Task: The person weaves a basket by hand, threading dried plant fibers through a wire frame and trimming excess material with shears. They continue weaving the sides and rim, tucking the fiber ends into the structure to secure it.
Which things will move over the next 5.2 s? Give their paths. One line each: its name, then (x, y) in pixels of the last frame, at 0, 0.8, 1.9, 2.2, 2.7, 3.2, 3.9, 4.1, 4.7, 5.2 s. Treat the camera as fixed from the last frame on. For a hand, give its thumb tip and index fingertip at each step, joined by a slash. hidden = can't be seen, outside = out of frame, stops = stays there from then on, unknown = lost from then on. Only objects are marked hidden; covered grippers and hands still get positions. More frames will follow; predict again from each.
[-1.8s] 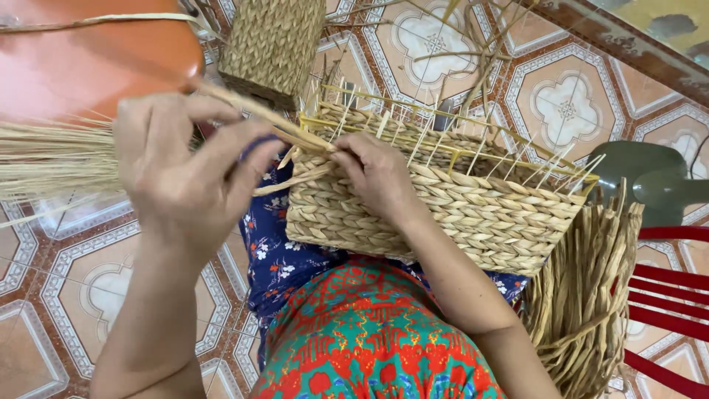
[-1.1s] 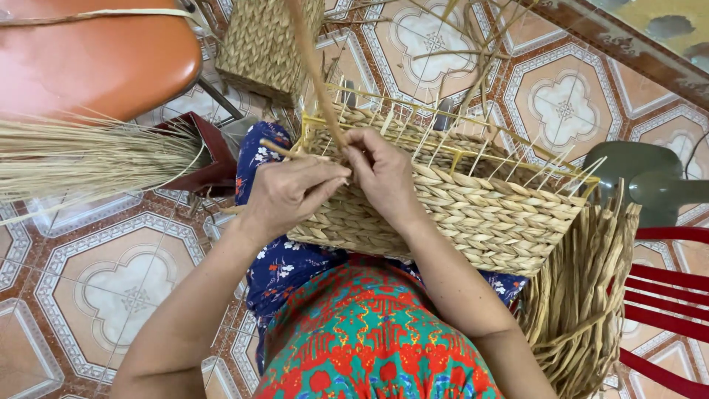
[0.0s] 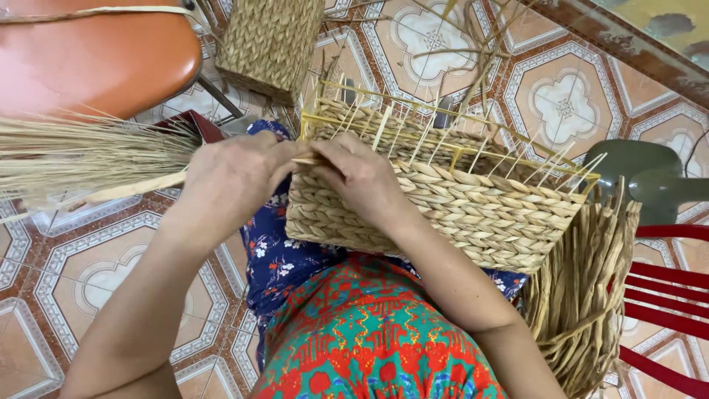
tapered dried fiber strand: hidden hidden hidden (207, 85) (270, 95) (318, 78) (311, 120) (284, 124) (273, 113) (312, 182)
left hand: (292, 172)/(292, 151) (314, 134)/(316, 135) (280, 159)/(289, 143) (296, 156)/(263, 154) (305, 181)/(296, 170) (301, 135)/(311, 131) (259, 123)/(268, 113) (265, 121)/(269, 126) (278, 119)/(276, 117) (346, 234)/(351, 225)
right hand: (315, 171)/(314, 144) (341, 145)/(344, 135) (311, 150)/(310, 138) (301, 144)/(304, 129) (314, 157)/(302, 128) (313, 173)/(309, 140) (360, 163)/(351, 153) (360, 163)/(352, 153) (360, 165)/(350, 159) (334, 180)/(324, 199)

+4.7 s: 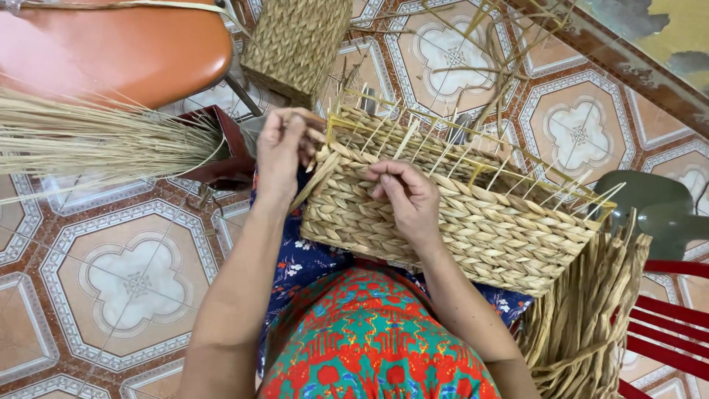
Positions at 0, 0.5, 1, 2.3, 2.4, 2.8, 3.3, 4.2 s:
tapered dried fiber strand: (305, 117) (342, 188) (350, 143) (325, 119) (329, 121) (325, 130) (303, 142) (304, 158)
left hand: (309, 123)/(307, 121) (368, 241)/(376, 233) (319, 193)/(309, 167) (326, 124)/(326, 120) (325, 125)/(325, 120) (322, 125)/(322, 116) (310, 134)/(308, 130) (317, 155)/(309, 143)
right hand: (385, 176)/(376, 169) (358, 187)/(346, 205) (358, 169)/(352, 149) (322, 147)/(335, 123) (330, 145)/(340, 124) (328, 149)/(338, 130) (326, 155)/(333, 146) (341, 145)/(337, 153)

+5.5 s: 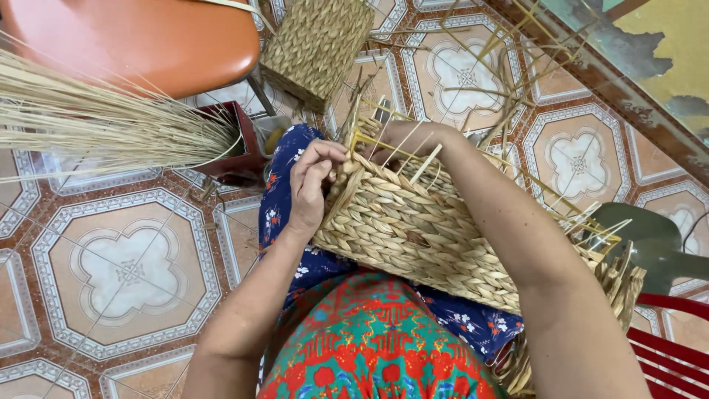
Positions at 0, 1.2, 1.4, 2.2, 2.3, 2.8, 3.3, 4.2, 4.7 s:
woven basket with yellow wire frame: (454, 216) (450, 218) (448, 219) (455, 212) (456, 207) (476, 230) (508, 218) (545, 268) (541, 256)
long dried fiber strand: (341, 194) (322, 176) (310, 173) hidden hidden hidden hidden outside (545, 353)
left hand: (325, 163)/(337, 157) (328, 178)/(318, 170) (319, 165)/(318, 140) (337, 158)/(342, 140) (341, 154)/(361, 92) (363, 207)/(405, 175) (528, 267)/(550, 247) (523, 280)/(526, 270) (505, 258)/(502, 237)
right hand: (375, 164)/(364, 160) (376, 167)/(382, 173) (375, 167)/(377, 172) (387, 148)/(377, 137) (406, 122)/(400, 120) (475, 199)/(475, 196) (613, 189)/(640, 164) (558, 395)/(513, 376) outside

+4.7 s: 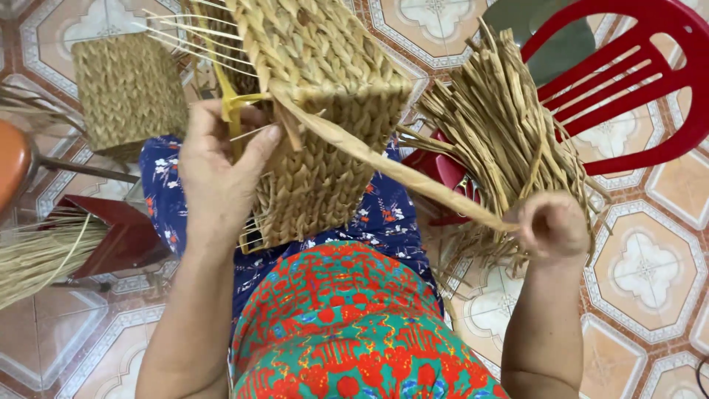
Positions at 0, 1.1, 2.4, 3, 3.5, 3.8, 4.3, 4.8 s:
woven basket with yellow wire frame: (305, 105) (267, 125) (264, 133) (269, 128) (266, 124) (272, 118) (249, 131) (271, 112)
metal shears: hidden hidden (343, 140) (341, 146) (347, 146) (353, 152) (450, 139) (450, 124)
long dried fiber strand: (399, 172) (342, 216) outside (121, 23) (84, 39) (91, 19) (324, 9) (379, 152)
left hand: (278, 134)/(262, 120) (236, 121)/(235, 105) (223, 72)/(215, 76) (216, 76)/(223, 59) (218, 78)/(221, 63) (216, 77)/(220, 91) (311, 69)/(333, 96) (374, 174)/(359, 178)
right hand: (567, 211)/(529, 223) (497, 233)/(489, 210) (396, 168)/(358, 116) (388, 178)/(352, 125) (393, 180)/(359, 126) (397, 187)/(365, 133) (424, 193)/(433, 106) (445, 179)/(426, 135)

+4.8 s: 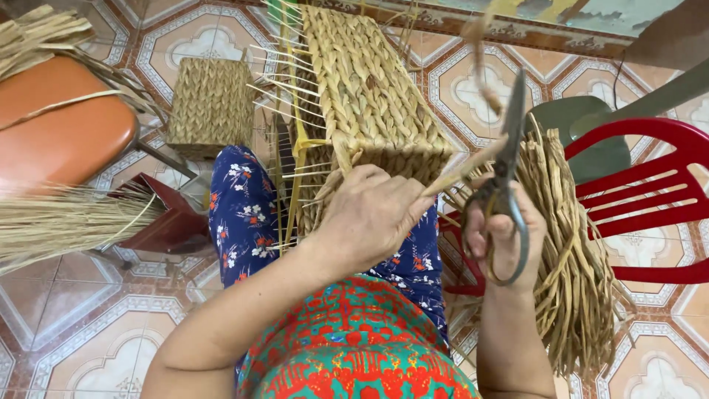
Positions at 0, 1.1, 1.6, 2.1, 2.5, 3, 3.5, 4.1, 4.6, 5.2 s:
woven basket with yellow wire frame: (360, 133) (342, 143) (342, 143) (332, 150) (343, 148) (345, 150) (345, 148) (356, 148) (358, 147) (352, 149)
metal shears: (504, 177) (521, 264) (506, 270) stops
long dried fiber strand: (438, 186) (312, 261) (399, 240) (459, 170) (469, 186) (469, 167) (465, 184) (464, 197) (436, 221) (424, 221)
left hand: (430, 204)/(413, 205) (320, 319)/(315, 315) (412, 333)/(429, 312) (322, 168)/(305, 159) (360, 170)/(353, 140) (356, 165)/(360, 147) (357, 168)/(357, 158) (361, 176)/(359, 164) (356, 180)/(360, 162) (349, 168)/(353, 158)
right hand: (492, 222)/(478, 183) (517, 277)/(527, 263) (447, 259)/(399, 254) (531, 242)/(486, 221) (456, 270)/(458, 243) (392, 182)/(406, 177) (396, 192)/(414, 185) (391, 183)/(397, 176) (372, 181)/(375, 174) (362, 196)/(364, 172)

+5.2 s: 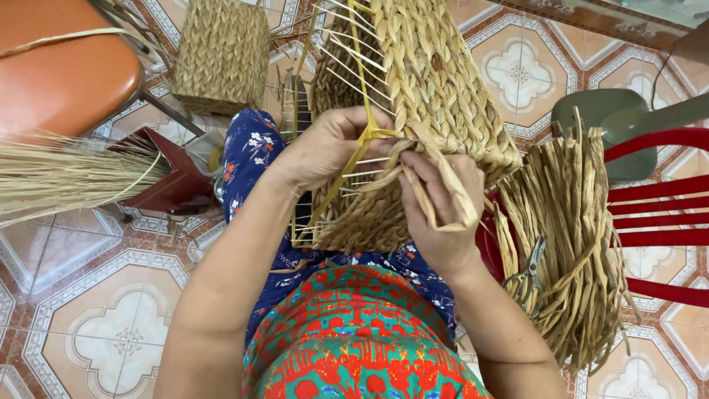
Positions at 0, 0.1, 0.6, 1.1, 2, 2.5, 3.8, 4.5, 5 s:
woven basket with yellow wire frame: (401, 127) (403, 127) (403, 127) (401, 127) (397, 129) (397, 135) (357, 151) (372, 166) (376, 155)
long dried fiber strand: (468, 216) (476, 212) (487, 199) (466, 199) (420, 159) hidden hidden hidden hidden
left hand: (387, 146)/(393, 136) (392, 145)/(399, 134) (390, 141)/(403, 137) (399, 151)/(395, 149) (359, 171)/(356, 170) (255, 218)/(273, 214) (249, 156)/(253, 169) (263, 166)/(258, 182) (256, 148)/(258, 158)
right hand: (400, 180)/(409, 154) (408, 173)/(414, 154) (407, 170)/(420, 157) (409, 163)/(424, 156) (427, 168)/(444, 135) (456, 160)/(466, 130) (454, 237)/(461, 219) (472, 266)/(491, 234) (520, 231)/(520, 226)

